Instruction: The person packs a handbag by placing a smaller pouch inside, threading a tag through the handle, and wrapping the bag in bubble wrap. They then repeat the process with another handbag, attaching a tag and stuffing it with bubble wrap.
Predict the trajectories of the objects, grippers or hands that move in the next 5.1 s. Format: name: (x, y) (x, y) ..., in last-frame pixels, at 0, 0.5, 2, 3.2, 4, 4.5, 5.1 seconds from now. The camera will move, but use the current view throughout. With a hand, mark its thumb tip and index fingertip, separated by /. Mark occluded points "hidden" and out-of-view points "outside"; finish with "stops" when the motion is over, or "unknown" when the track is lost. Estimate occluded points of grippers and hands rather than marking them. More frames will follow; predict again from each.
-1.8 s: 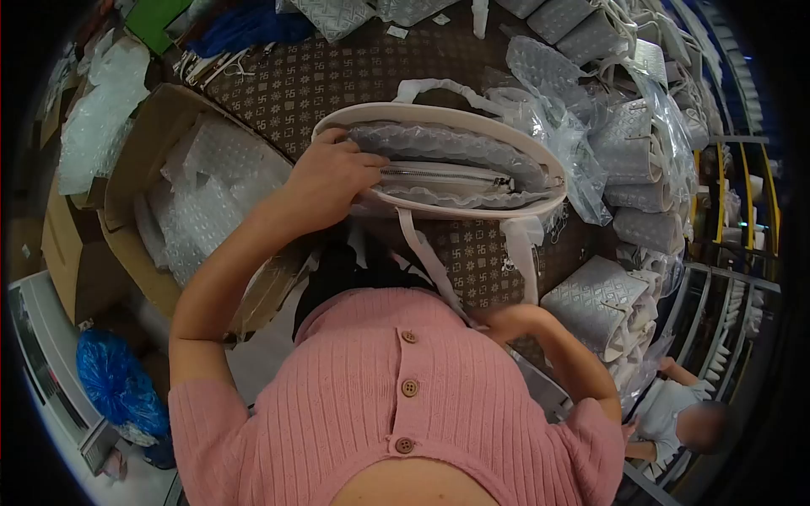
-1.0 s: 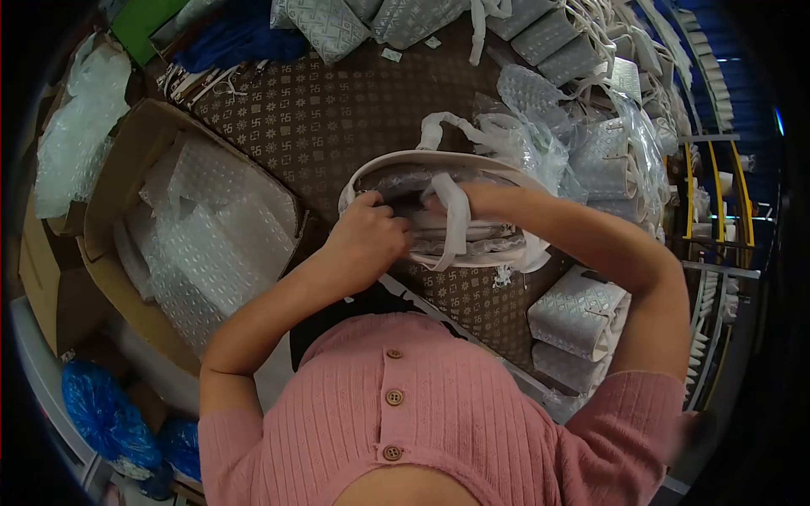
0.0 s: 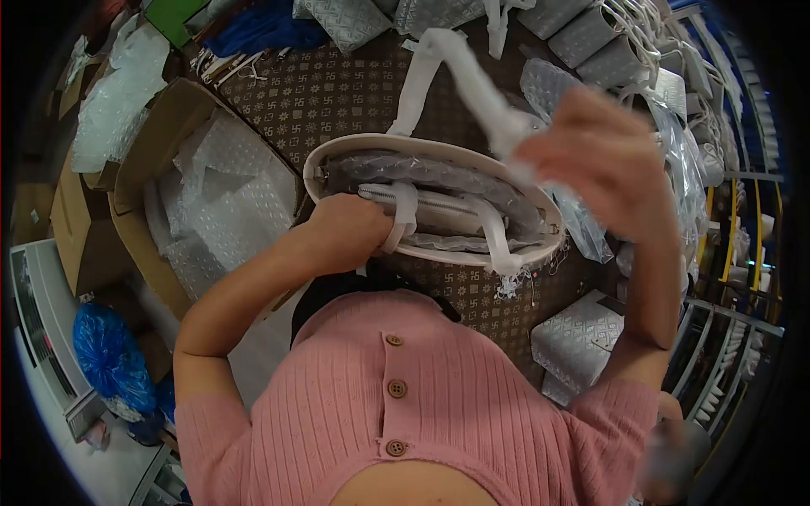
silver patterned handbag: (433, 205) (434, 203) (408, 125) (398, 124) stops
black hang tag: hidden hidden hidden (571, 285) (556, 278) (438, 261) (415, 238)
white tag string: hidden hidden (529, 295) (573, 308) (559, 270) (443, 257) (424, 240)
left hand: (369, 246)/(366, 241) (367, 244)/(367, 245) (387, 182)/(389, 163) (570, 284)/(573, 281) (549, 283)/(563, 274) (440, 253)/(439, 250) (404, 232)/(414, 228)
right hand: (548, 177)/(533, 138) (408, 239)/(401, 240) (528, 297)/(532, 300) (575, 311)/(572, 308) (557, 277)/(559, 281) (449, 259)/(458, 261) (435, 237)/(436, 219)

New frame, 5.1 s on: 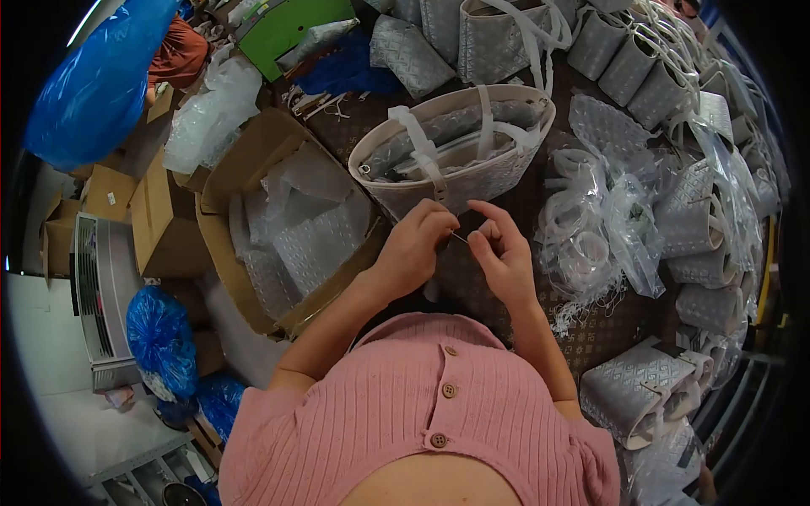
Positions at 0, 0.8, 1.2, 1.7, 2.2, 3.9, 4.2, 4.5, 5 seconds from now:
large blue plastic sack: (95, 86) (95, 86) (248, 193) (243, 209) (281, 235) outside outside outside outside
black hang tag: (453, 235) (478, 248) (388, 304) (350, 361) (325, 400) hidden outside outside outside
white tag string: (461, 238) (467, 241) (376, 277) hidden hidden hidden hidden hidden hidden
left hand: (445, 231)/(452, 224) (222, 170)/(176, 166) (185, 167)/(160, 144) (281, 260)/(271, 240) (298, 239)/(292, 221) unknown
right hand: (470, 234)/(472, 221) (475, 245)/(479, 250) (378, 281)/(383, 285) (291, 268)/(297, 269) (334, 390)/(337, 393) outside outside outside outside

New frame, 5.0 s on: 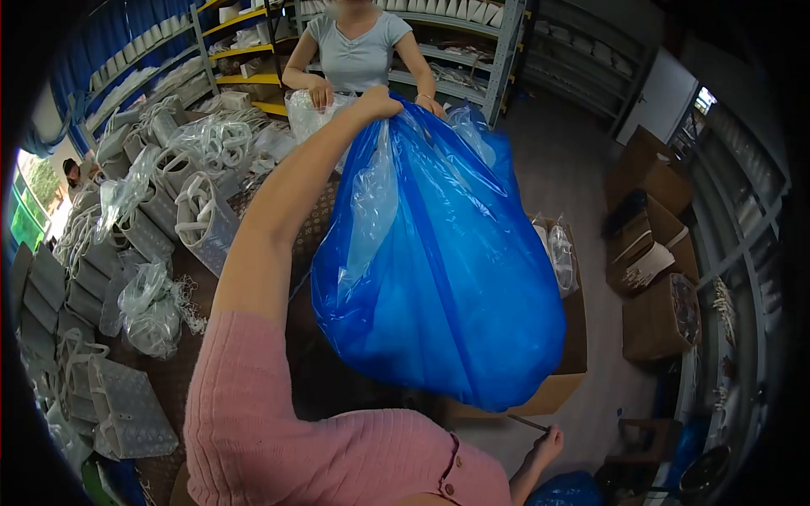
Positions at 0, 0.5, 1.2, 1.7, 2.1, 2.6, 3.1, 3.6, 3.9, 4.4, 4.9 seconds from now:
silver patterned handbag: (127, 411) (127, 411) (127, 411) (128, 410) (143, 411) stops
large blue plastic sack: (440, 259) (428, 251) (293, 216) stops
black hang tag: (529, 423) (525, 425) (305, 362) (122, 391) (122, 396) (124, 398) (126, 399) (128, 400) (136, 414) (131, 415) (128, 416)
white tag string: hidden hidden hidden (117, 400) hidden hidden hidden (132, 425) (135, 428) (127, 422) (123, 419)
left hand: (396, 109)/(386, 102) (389, 107)/(384, 109) (304, 379)/(303, 363) (109, 429)/(110, 426) (121, 421)/(122, 420) (119, 417)/(121, 418) (114, 421)/(114, 420) (139, 434)/(141, 434) (140, 435)/(143, 435) (129, 425)/(132, 424) (127, 422)/(130, 420)
right hand: (556, 425)/(549, 430) (553, 427)/(545, 432) (304, 359)/(308, 360) (118, 396)/(119, 395) (117, 412)/(118, 409) (120, 415)/(121, 414) (116, 403)/(114, 402) (139, 407)/(140, 407) (134, 411)/(137, 412) (133, 413)/(136, 416) (129, 414)/(129, 414)

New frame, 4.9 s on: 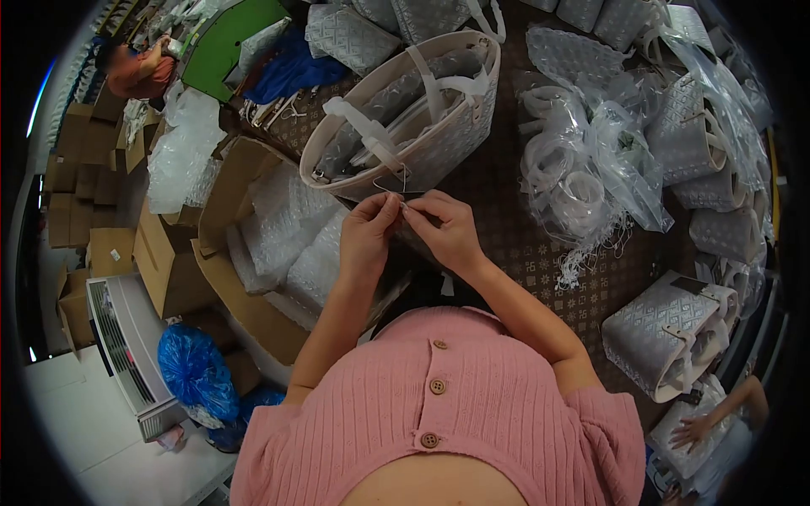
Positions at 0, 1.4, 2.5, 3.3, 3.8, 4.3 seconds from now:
silver patterned handbag: (405, 116) (618, 315) (683, 377) stops
silver patterned handbag: (658, 335) (648, 422) (696, 416) stops
black hang tag: hidden hidden (662, 260) (618, 245) hidden hidden
clear bag of white straps: (567, 183) (567, 183) (567, 183) (567, 183) (516, 123) (513, 114)
greenish clear plastic bag: (626, 164) (626, 164) (626, 164) (626, 164) (626, 164) (607, 152)
left hand: (389, 198)/(397, 195) (597, 447)/(604, 449) (638, 304)/(654, 285) (567, 289)/(585, 279) (535, 232)/(544, 208) (550, 227)/(553, 210)
right hand: (409, 214)/(408, 209) (647, 453)/(654, 461) (672, 418)/(686, 413) (622, 247)/(644, 239) (536, 163)/(550, 149) (610, 100)/(612, 92)

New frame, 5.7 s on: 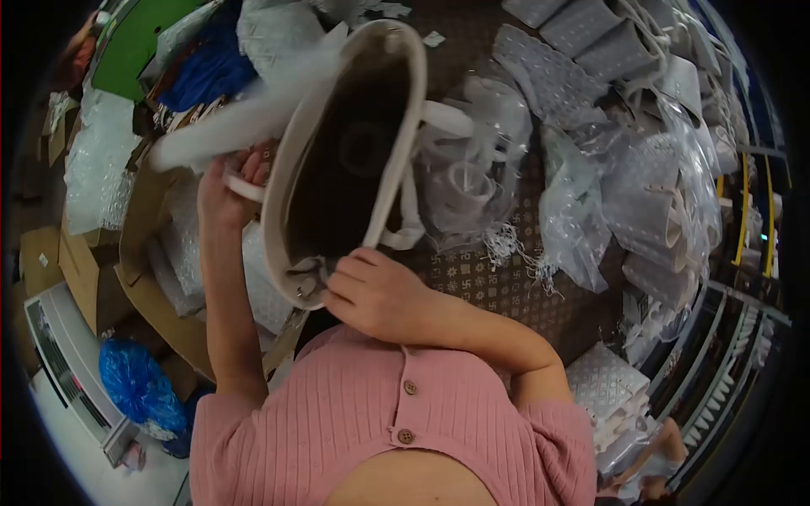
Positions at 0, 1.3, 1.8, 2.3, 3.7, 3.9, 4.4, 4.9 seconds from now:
silver patterned handbag: (344, 164) (444, 290) (433, 269) stops
black hang tag: hidden hidden (560, 247) (569, 288) (519, 351) (464, 370) (324, 371) (309, 361)
white tag string: hidden hidden hidden hidden (581, 386) (538, 398) (351, 413) (306, 398)
left hand: (235, 158)/(252, 164) (483, 284)/(509, 266) (533, 357)/(531, 351) (549, 332)/(555, 323) (540, 389)/(536, 377) (496, 408)/(528, 405) (329, 412)/(327, 404) (297, 398)/(297, 395)
right hand: (344, 314)/(334, 302) (562, 280)/(572, 277) (564, 260)/(572, 254) (581, 312)/(582, 310) (550, 395)/(555, 393) (508, 409)/(510, 410) (357, 416)/(360, 415) (314, 402)/(313, 405)

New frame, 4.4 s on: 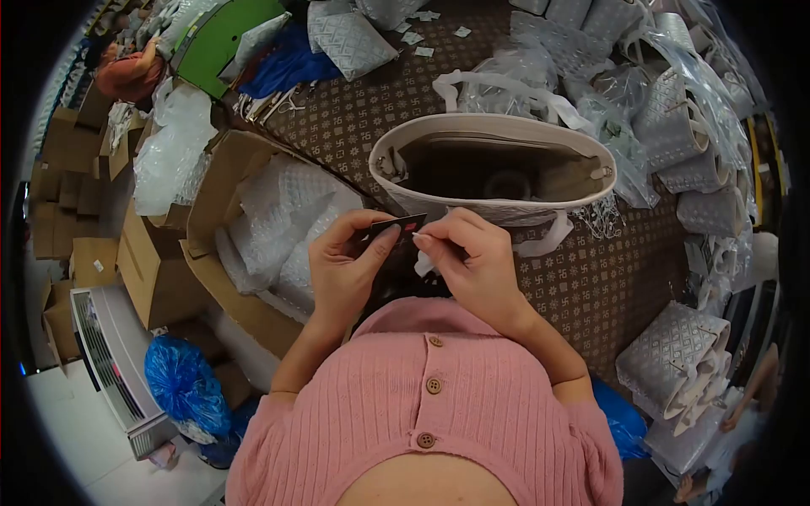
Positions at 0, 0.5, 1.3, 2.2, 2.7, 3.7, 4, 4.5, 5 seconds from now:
black hang tag: (390, 230) (362, 238) (380, 269) (376, 301) (374, 297) (382, 280) hidden hidden hidden
white tag string: (416, 235) (368, 229) (385, 263) (401, 267) (395, 268) (398, 253) (408, 247) (423, 238) (438, 228)
left hand: (392, 234)/(390, 221) (357, 247)/(358, 233) (374, 277)/(381, 265) (386, 268)/(392, 265) (380, 269)/(387, 266) (399, 247)/(409, 241) (450, 242)/(481, 247) (455, 203)/(479, 200) (421, 237)/(424, 233)
right hand: (423, 243)/(427, 240) (376, 238)/(374, 237) (392, 271)/(396, 271) (397, 273)/(401, 281) (399, 280)/(402, 281) (390, 268)/(390, 264) (432, 262)/(434, 256) (475, 215)/(478, 213) (457, 241)/(456, 241)

